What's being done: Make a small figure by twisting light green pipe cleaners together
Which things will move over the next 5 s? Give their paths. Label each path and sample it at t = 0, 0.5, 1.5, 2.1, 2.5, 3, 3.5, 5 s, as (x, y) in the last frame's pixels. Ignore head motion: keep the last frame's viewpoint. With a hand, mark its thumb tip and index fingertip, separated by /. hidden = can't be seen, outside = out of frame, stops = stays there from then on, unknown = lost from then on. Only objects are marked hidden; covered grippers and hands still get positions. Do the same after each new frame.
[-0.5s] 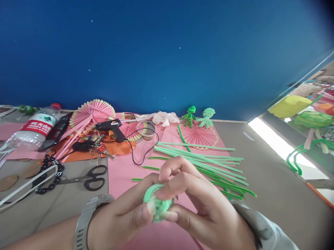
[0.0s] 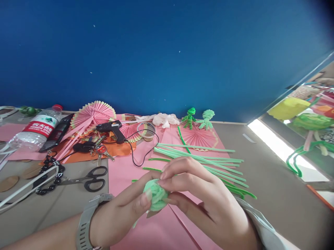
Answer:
light green pipe cleaner figure with ball head: (156, 195) (156, 175) (155, 168) (158, 168) (157, 170) (157, 171) (159, 164) (158, 164)
left hand: (146, 190)/(165, 182) (151, 180)/(165, 170) (160, 173)/(166, 169) (159, 171)/(163, 187) (157, 176)/(157, 193) (157, 175)/(156, 195) (152, 168)/(159, 185) (153, 169)/(162, 183)
right hand: (171, 192)/(162, 188) (163, 195)/(158, 158) (163, 178)/(155, 155) (164, 171)/(157, 158) (167, 172)/(155, 158) (166, 172)/(153, 159) (163, 175)/(163, 147) (165, 171)/(164, 147)

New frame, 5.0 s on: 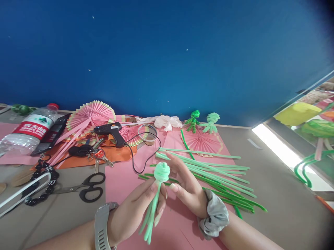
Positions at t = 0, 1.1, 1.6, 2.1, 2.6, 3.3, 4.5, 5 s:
light green pipe cleaner figure with ball head: (161, 174) (159, 162) (152, 163) (154, 162) (158, 165) (157, 165) (155, 162) (155, 163)
left hand: (156, 181)/(166, 196) (154, 174)/(160, 178) (158, 177)/(166, 174) (155, 173)/(160, 178) (158, 171)/(163, 169) (158, 175)/(163, 174) (157, 172)/(156, 176) (158, 174)/(159, 180)
right hand: (170, 184)/(168, 155) (165, 177)/(168, 182) (164, 176)/(165, 178) (168, 173)/(162, 174) (167, 174)/(161, 175) (165, 174)/(164, 176) unknown

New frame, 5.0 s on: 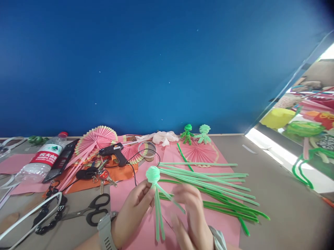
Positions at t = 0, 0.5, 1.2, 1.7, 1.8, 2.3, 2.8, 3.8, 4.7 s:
light green pipe cleaner figure with ball head: (153, 178) (156, 181) (157, 180) (157, 178) (158, 179) (172, 169) (171, 170) (160, 173) (160, 178)
left hand: (157, 188)/(158, 195) (156, 192)/(159, 197) (156, 190)/(161, 193) (154, 183)/(155, 194) (153, 182)/(153, 194) (152, 184)/(150, 167) (137, 180)/(157, 179) (154, 185)/(159, 181) (153, 184)/(150, 200)
right hand: (168, 206)/(163, 198) (163, 191)/(167, 200) (161, 189)/(162, 194) (164, 185)/(162, 191) (164, 184)/(162, 190) (172, 178)/(176, 187) (172, 180)/(171, 187) (166, 184)/(168, 198) (162, 193)/(163, 200)

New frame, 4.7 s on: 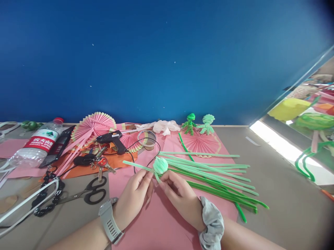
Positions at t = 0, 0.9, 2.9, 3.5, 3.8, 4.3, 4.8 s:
light green pipe cleaner figure with ball head: (160, 167) (155, 166) (143, 155) (152, 159) (153, 157) (153, 160) (155, 162)
long light green pipe cleaner: hidden hidden (200, 184) (202, 188) (201, 189) (201, 190) (207, 190)
left hand: (152, 172)/(149, 187) (153, 170)/(156, 185) (145, 168)/(144, 183) (149, 171)/(149, 188) (151, 171)/(150, 187) (152, 174)/(153, 186) (155, 175)/(157, 185)
right hand: (161, 181)/(162, 188) (161, 178)/(162, 187) (166, 183)/(168, 188) (165, 180)/(166, 183) (165, 179)/(170, 185) (164, 178)/(169, 185) (169, 172)/(168, 173)

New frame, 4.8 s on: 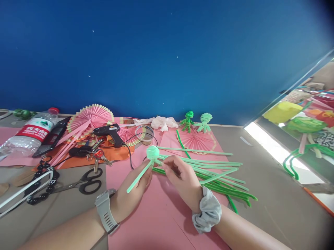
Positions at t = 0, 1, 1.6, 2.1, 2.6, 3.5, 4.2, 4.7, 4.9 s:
light green pipe cleaner figure with ball head: (152, 155) (155, 158) (152, 153) (146, 146) (159, 158) outside outside (149, 183) (152, 193)
long light green pipe cleaner: (201, 183) (196, 186) (196, 187) (156, 163) (172, 156) (193, 242) outside (161, 139) (157, 140)
left hand: (152, 167)/(154, 177) (154, 172)/(158, 173) (150, 168)/(152, 179) (141, 159)/(143, 170) (150, 171)/(149, 188) unknown
right hand: (165, 165)/(165, 166) (160, 176)/(160, 181) (160, 176)/(159, 171) (159, 173)/(151, 179) (165, 166)/(162, 172) (193, 248)/outside (158, 248)/outside (163, 193)/(164, 191) (162, 191)/(159, 188)

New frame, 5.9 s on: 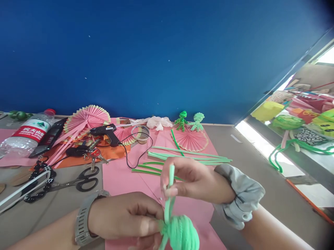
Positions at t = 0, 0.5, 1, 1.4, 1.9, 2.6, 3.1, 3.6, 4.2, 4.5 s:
light green pipe cleaner figure with ball head: (181, 233) (164, 171) (159, 164) (150, 155) (169, 185) (163, 176) (160, 170) (159, 166) (144, 148) (143, 148)
long light green pipe cleaner: (172, 205) (161, 138) (157, 124) (131, 123) (181, 138) (163, 139) (161, 132) (158, 128) (132, 123) (130, 124)
left hand: (164, 223)/(156, 248) (149, 175)/(152, 189) (148, 173)/(150, 186) (142, 167)/(144, 180) (155, 193)/(151, 203) (152, 185)/(148, 194) (151, 181)/(151, 190) (150, 173)/(150, 184) (137, 162)/(143, 172) (137, 160)/(142, 169)
right hand: (167, 194)/(170, 188) (175, 158)/(171, 157) (171, 155)/(165, 156) (173, 147)/(165, 143) (171, 165)/(158, 164) (169, 165)/(168, 173) (166, 164)/(162, 168) (171, 160)/(163, 152) (159, 171)/(153, 168) (161, 167)/(156, 168)

